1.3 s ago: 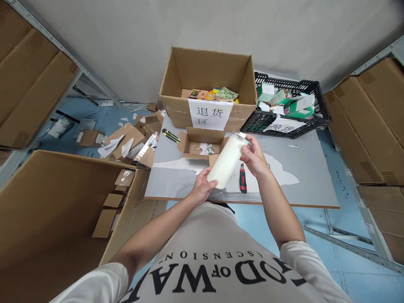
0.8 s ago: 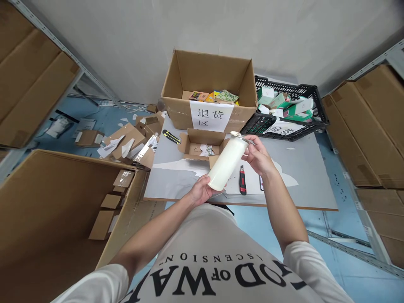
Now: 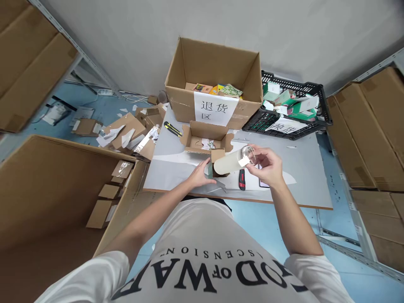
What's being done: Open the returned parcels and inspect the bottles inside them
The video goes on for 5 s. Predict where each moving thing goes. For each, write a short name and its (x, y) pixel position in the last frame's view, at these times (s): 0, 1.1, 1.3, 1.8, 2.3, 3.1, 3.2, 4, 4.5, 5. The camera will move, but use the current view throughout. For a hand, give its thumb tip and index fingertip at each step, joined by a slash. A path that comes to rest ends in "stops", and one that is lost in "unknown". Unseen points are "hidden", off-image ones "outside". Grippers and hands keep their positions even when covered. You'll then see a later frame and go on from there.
cream bottle: (234, 161) (222, 167) (220, 165) (218, 167) (216, 167) hidden hidden hidden hidden hidden
left hand: (216, 184)/(212, 159) (217, 180)/(214, 160) (216, 180)/(214, 160) (214, 179)/(213, 162) (214, 179)/(213, 162) (215, 179)/(215, 169) (215, 178)/(215, 169) (214, 179)/(211, 163) (214, 180)/(214, 162) (214, 180)/(216, 163)
right hand: (246, 167)/(253, 157) (229, 170)/(222, 161) (225, 172)/(219, 168) (222, 174)/(216, 174) (218, 175)/(213, 174) (223, 181)/(221, 172) (223, 178)/(220, 173) (222, 176)/(216, 168) (220, 181)/(215, 171) (221, 183)/(213, 173)

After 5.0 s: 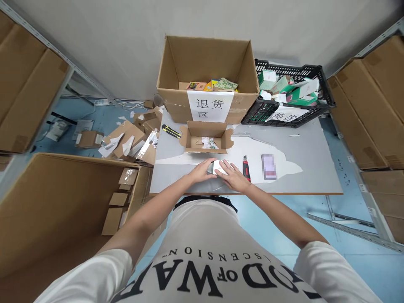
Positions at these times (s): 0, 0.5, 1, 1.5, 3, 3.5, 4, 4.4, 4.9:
green and white bottle box: (217, 167) (219, 169) (222, 168) (303, 96) (281, 79) stops
open cardboard mailer box: (206, 138) (206, 138) (206, 138) (206, 138) (206, 138) (207, 138) (188, 139) (75, 114) outside
left hand: (218, 178)/(218, 161) (212, 178)/(216, 160) (200, 162)/(202, 150) (201, 161)/(201, 151) (199, 158)/(195, 149) (190, 156)/(187, 147) unknown
right hand: (225, 180)/(216, 172) (222, 179)/(220, 169) (224, 178)/(222, 168) (317, 89)/(332, 75) (279, 91)/(292, 76) (229, 157)/(230, 145) (209, 159)/(208, 148) (142, 130)/(146, 110) (147, 130)/(155, 111)

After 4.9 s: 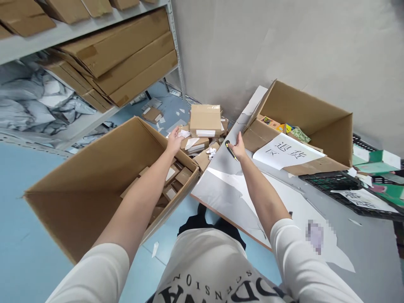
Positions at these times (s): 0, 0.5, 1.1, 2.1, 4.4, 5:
taped cardboard parcel: hidden hidden hidden (139, 170) (122, 173) (177, 200)
left hand: (185, 138)/(179, 124) (160, 147)/(153, 139) (108, 218)/(101, 211) (122, 184)/(124, 182) unknown
right hand: (227, 144)/(239, 131) (223, 139)/(226, 130) (184, 162)/(183, 151) (160, 156)/(166, 152) (137, 175)/(141, 162) (195, 211)/(208, 186)

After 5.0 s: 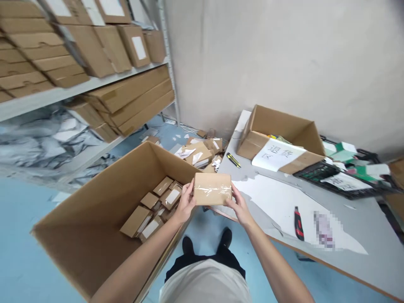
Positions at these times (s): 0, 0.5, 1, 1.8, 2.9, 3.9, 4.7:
taped cardboard parcel: (213, 189) (284, 197) (281, 198) (275, 196) (274, 196) (278, 200) (274, 197)
left hand: (195, 198)/(195, 179) (301, 223)/(286, 194) (291, 208)/(292, 200) (258, 183)/(254, 182) (257, 204)/(253, 192) (264, 196)/(258, 189) (262, 195)/(253, 188)
right hand: (227, 199)/(230, 181) (304, 205)/(293, 197) (297, 202)/(287, 198) (292, 202)/(283, 201) (284, 214)/(283, 205) (293, 203)/(291, 212) (288, 205)/(284, 204)

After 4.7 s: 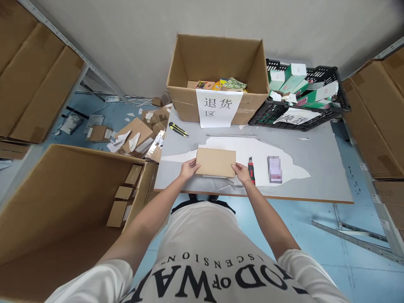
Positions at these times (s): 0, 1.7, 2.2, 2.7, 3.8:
left hand: (202, 165)/(198, 158) (200, 167)/(200, 161) (202, 165)/(200, 160) (197, 174)/(196, 165) (202, 169)/(199, 160)
right hand: (232, 165)/(232, 163) (235, 168)/(235, 171) (235, 166)/(236, 170) (235, 180)/(238, 171) (235, 165)/(234, 169)

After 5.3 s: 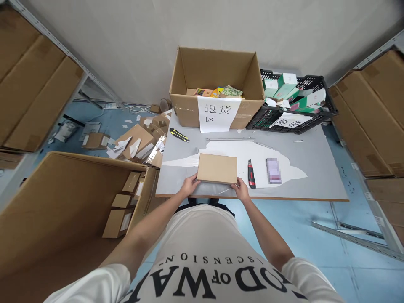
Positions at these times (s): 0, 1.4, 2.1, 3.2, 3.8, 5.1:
red and black utility knife: (251, 174) (251, 173) (250, 168) (205, 166) (205, 166) (243, 169)
left hand: (202, 181)/(201, 172) (202, 166)/(201, 159) (208, 185)/(212, 176) (207, 180)/(212, 173) (204, 178)/(212, 172) (204, 177)/(211, 171)
right hand: (232, 184)/(233, 176) (249, 171)/(253, 170) (250, 176)/(252, 169) (220, 167)/(210, 162) (219, 167)/(208, 163) (253, 166)/(238, 164)

